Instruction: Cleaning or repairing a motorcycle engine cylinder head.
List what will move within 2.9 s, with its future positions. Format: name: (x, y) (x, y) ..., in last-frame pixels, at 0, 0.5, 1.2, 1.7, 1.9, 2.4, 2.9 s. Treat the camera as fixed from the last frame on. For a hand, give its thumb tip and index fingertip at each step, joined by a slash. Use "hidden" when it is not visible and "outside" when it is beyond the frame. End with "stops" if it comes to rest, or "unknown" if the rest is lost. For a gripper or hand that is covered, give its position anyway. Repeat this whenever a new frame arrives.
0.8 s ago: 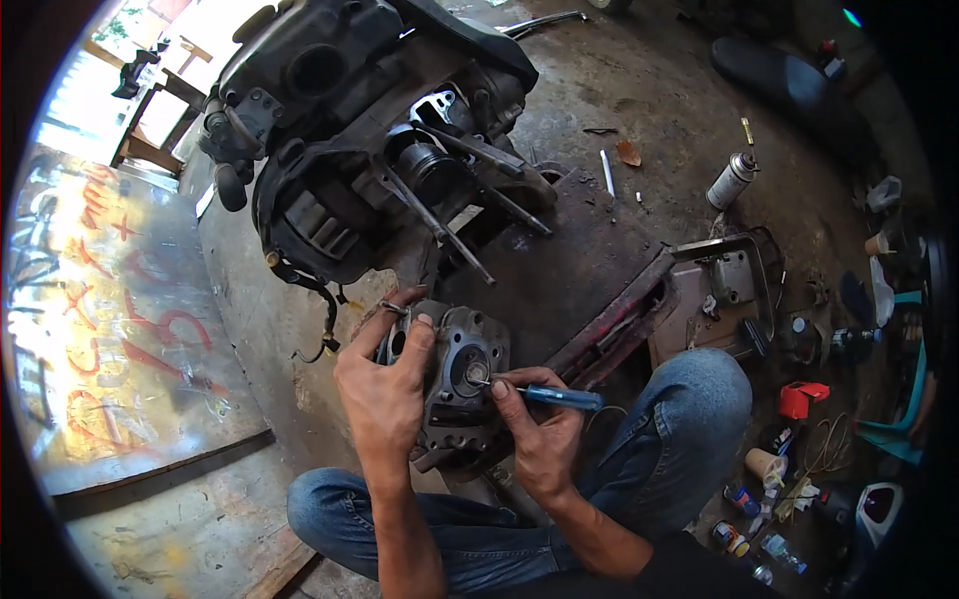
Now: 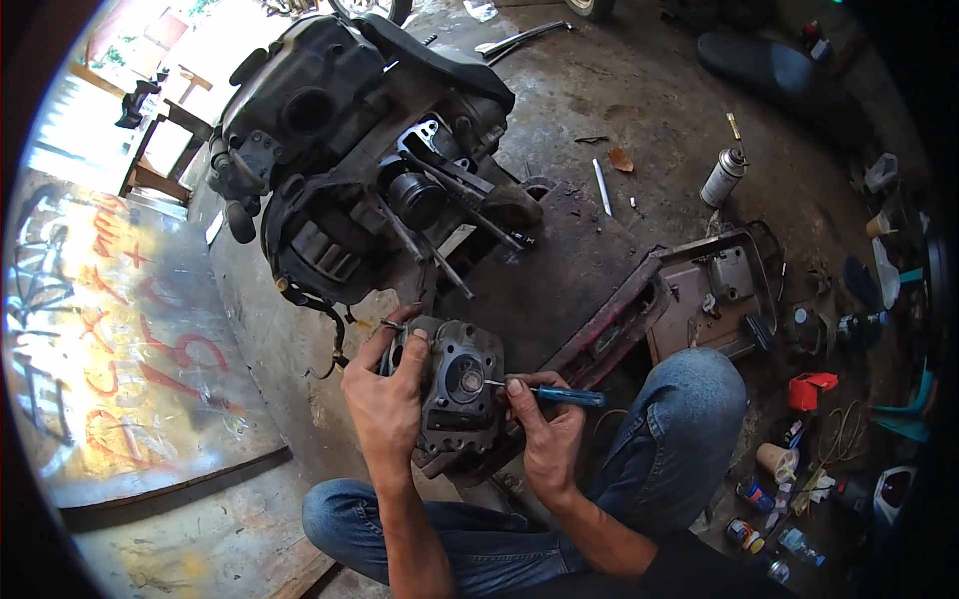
blue-handled screwdriver: (551, 392) (536, 413) (537, 420) (538, 415) (540, 418) (541, 418) (537, 404)
right hand: (509, 384)/(506, 385) (490, 396)/(500, 391) (492, 394)/(506, 398) (496, 392)/(505, 398) (497, 390)/(504, 399) (499, 391)/(508, 397) (494, 384)/(503, 393)

